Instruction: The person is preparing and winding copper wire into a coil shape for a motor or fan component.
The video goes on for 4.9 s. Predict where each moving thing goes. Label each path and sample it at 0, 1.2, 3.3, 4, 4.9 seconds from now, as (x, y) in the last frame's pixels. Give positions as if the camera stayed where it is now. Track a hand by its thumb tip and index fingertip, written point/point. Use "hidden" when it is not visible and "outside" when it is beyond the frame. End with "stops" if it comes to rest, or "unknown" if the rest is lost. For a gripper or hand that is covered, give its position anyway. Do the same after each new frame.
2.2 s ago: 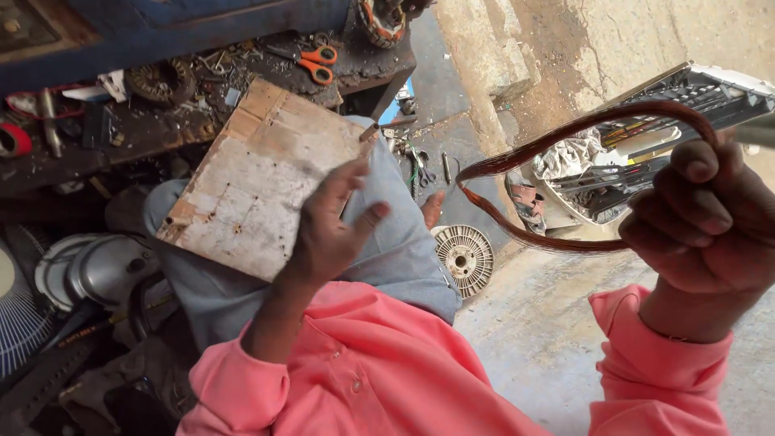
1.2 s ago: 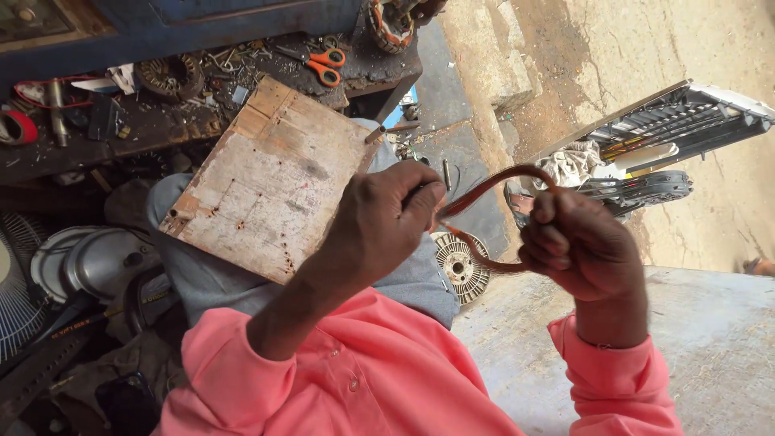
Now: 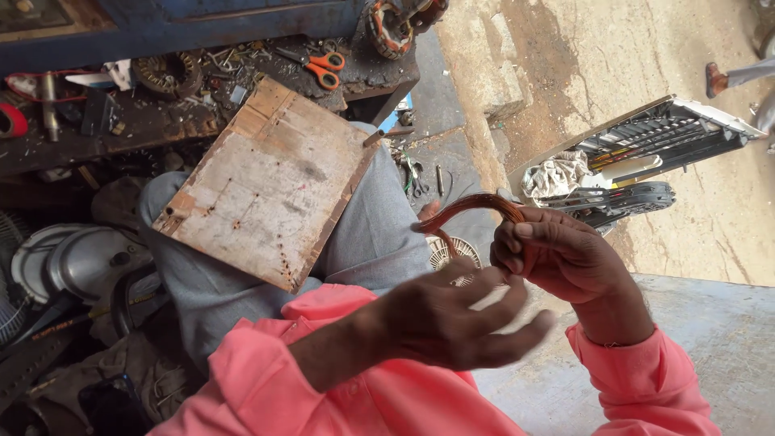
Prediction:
copper wire coil: (478, 202) (452, 319) (555, 183) (505, 297) (418, 286)
left hand: (518, 336)/(545, 315) (447, 261)/(487, 242) (421, 190)/(434, 163) (382, 253)/(400, 231) (349, 261)/(346, 228)
right hand: (525, 226)/(513, 239) (486, 262)/(471, 290) (718, 251)/(721, 275) (655, 310)/(658, 340) (486, 397)/(496, 386)

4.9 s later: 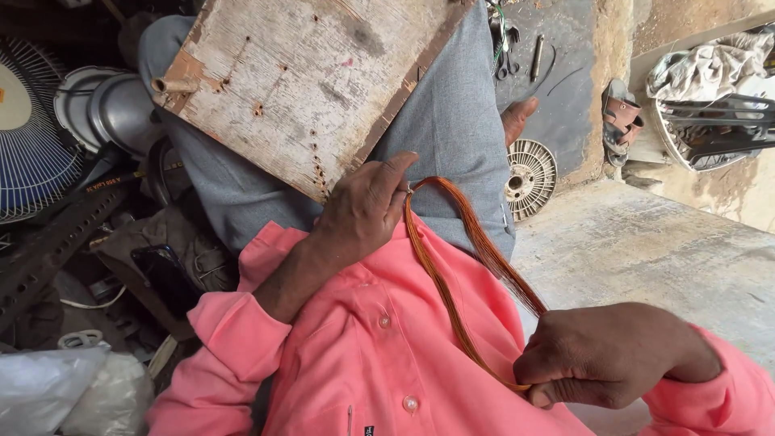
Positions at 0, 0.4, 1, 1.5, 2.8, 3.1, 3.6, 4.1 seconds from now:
copper wire coil: (487, 252) (491, 251) (520, 210) (451, 211) (481, 151) (494, 133) (508, 135) (510, 138)
left hand: (404, 189)/(410, 151) (412, 190)/(438, 151) (431, 156)/(450, 108) (419, 118)/(452, 67) (401, 89)/(421, 44) (370, 69)/(376, 28) (448, 76)/(490, 18) (448, 71)/(500, 23)
right hand: (537, 409)/(551, 398) (536, 412)/(554, 393) (519, 332)/(524, 327) (482, 321)/(485, 321) (475, 281)/(481, 277) (473, 279)/(472, 275) stops

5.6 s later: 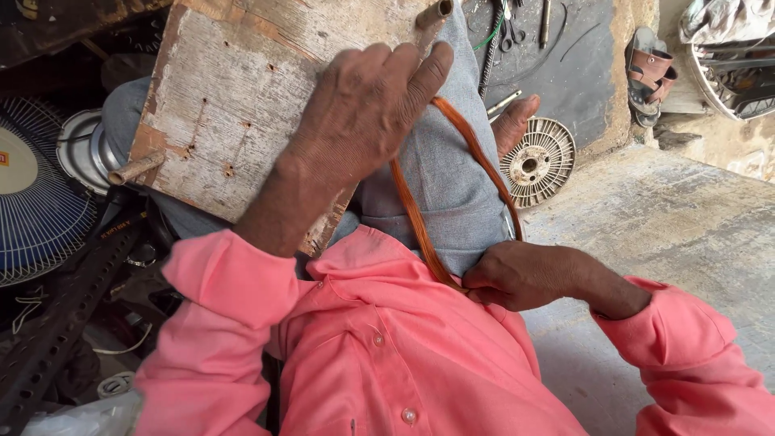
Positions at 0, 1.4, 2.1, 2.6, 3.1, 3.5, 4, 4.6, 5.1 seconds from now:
copper wire coil: (484, 167) (484, 154) (496, 158) outside hidden hidden (713, 171) (610, 176) (619, 170)
left hand: (410, 96)/(453, 49) (423, 110)/(441, 66) (264, 85)/(270, 63) (356, 18)/outside outside outside (240, 171)/(241, 163) (453, 223)/(449, 78) (502, 167)/(499, 150)

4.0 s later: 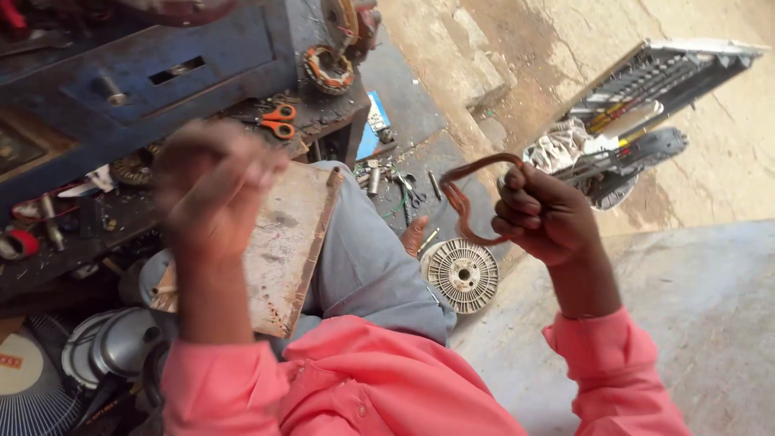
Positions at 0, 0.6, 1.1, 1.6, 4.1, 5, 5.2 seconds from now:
copper wire coil: (478, 167) (450, 195) (453, 190) (432, 199) outside (498, 155) (498, 162)
left hand: (236, 163)/(236, 159) (375, 251)/(341, 170) (396, 214)/(393, 207) (452, 233)/(450, 226) (459, 119)/(454, 109) (329, 271)/(336, 195) (440, 208)/(404, 119)
right hand: (531, 166)/(523, 184) (493, 205)/(489, 230) (498, 202)/(497, 227) (465, 203)/(448, 228) outside (534, 162)/(521, 177) (528, 171)/(513, 189)

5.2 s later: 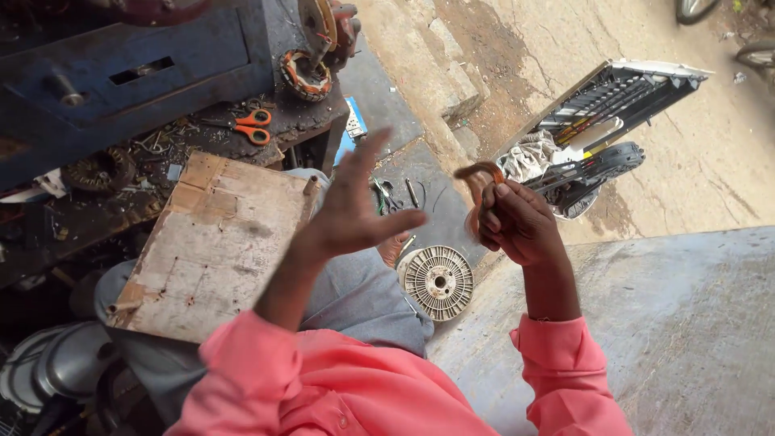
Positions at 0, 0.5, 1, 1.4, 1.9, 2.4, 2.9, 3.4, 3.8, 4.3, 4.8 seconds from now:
copper wire coil: (477, 176) (457, 191) (467, 195) (464, 190) (449, 186) (517, 143) (565, 131) (644, 111) (559, 190) (461, 267) (441, 204)
left hand: (420, 221)/(385, 130) (445, 188)/(440, 179) (442, 196)/(446, 177) (436, 178)/(441, 160) (473, 241)/(473, 239) (386, 283)/(383, 284) (397, 149)/(394, 142) (504, 212)/(455, 104) (432, 117)/(437, 116) (492, 207)/(479, 204) (457, 363)/(471, 354)
right hand: (506, 186)/(492, 203) (485, 206)/(474, 224) (492, 209)/(480, 226) (493, 211)/(482, 228) (485, 202)/(465, 210) (599, 147)/(596, 162) unknown

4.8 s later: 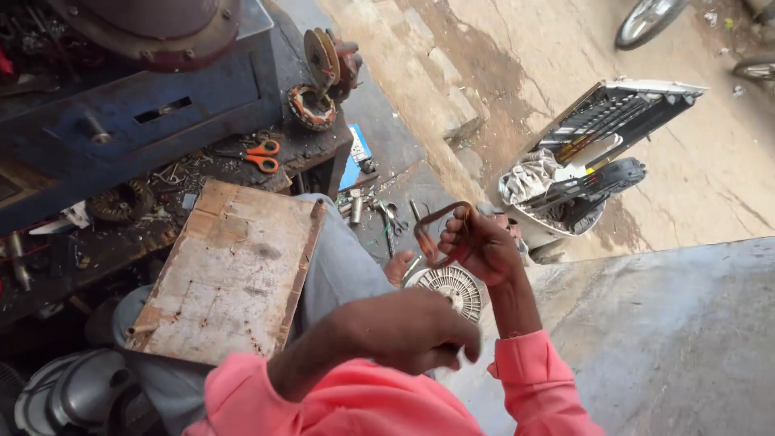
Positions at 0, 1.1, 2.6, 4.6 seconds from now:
copper wire coil: (436, 220) hidden (507, 229) (570, 127)
left hand: (456, 371)/(470, 361) (510, 233)/(459, 145) (426, 215)/(429, 222) (462, 209)/(446, 146)

